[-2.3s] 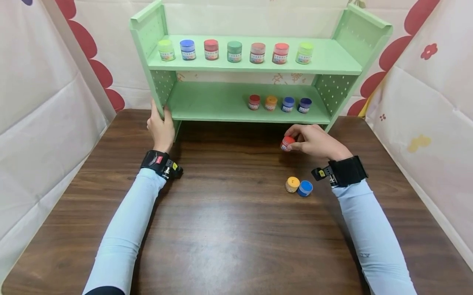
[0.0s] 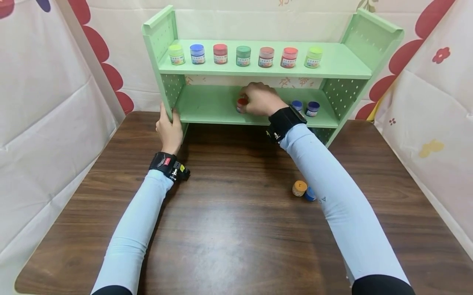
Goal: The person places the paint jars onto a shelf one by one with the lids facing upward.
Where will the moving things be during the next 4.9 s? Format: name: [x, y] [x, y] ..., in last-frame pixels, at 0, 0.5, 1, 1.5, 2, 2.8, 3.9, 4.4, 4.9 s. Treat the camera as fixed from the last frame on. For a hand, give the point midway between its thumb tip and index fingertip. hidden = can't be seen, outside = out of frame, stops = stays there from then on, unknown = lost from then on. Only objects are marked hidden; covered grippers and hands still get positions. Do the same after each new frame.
small yellow-lidded paint jar: [299, 188] [299, 188] [299, 188] [299, 188] [300, 189] [298, 171] [299, 162] stops
right hand: [247, 104] [262, 105] [283, 135] [294, 159] [302, 180] [305, 165] [309, 160] [307, 158] [306, 162]

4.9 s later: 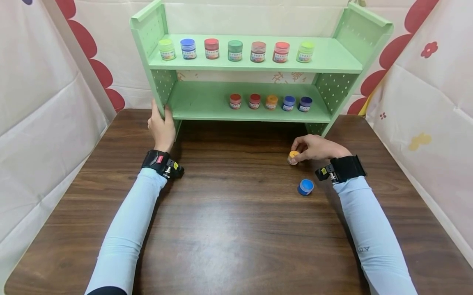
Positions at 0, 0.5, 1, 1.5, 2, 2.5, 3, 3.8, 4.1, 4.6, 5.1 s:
small yellow-lidded paint jar: [293, 157] [293, 155] [290, 154] [278, 145] [232, 114] [219, 103] stops
right hand: [299, 157] [301, 154] [298, 152] [284, 143] [237, 112] [223, 104] [222, 99] [229, 92] [245, 102] [267, 136] [278, 147]

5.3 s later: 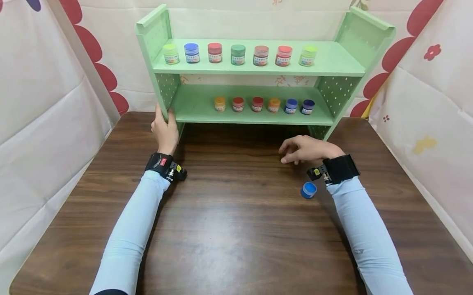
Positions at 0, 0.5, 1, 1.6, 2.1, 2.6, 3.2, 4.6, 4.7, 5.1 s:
small sky-blue-lidded paint jar: [309, 190] [309, 190] [307, 190] [299, 171] [293, 164] [291, 161] [289, 160] [264, 148] [253, 143] [215, 115]
right hand: [290, 158] [315, 172] [309, 177] [305, 160] [300, 159] [297, 157] [295, 161] [270, 147] [259, 142] [221, 115]

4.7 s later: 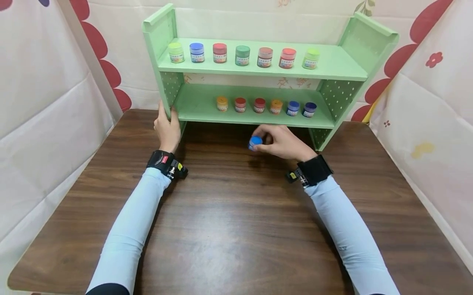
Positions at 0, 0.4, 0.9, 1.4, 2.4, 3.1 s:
small sky-blue-lidded paint jar: [255, 143] [218, 115] [206, 104] stops
right hand: [260, 143] [224, 115] [212, 103] [214, 105] [228, 132] [268, 158]

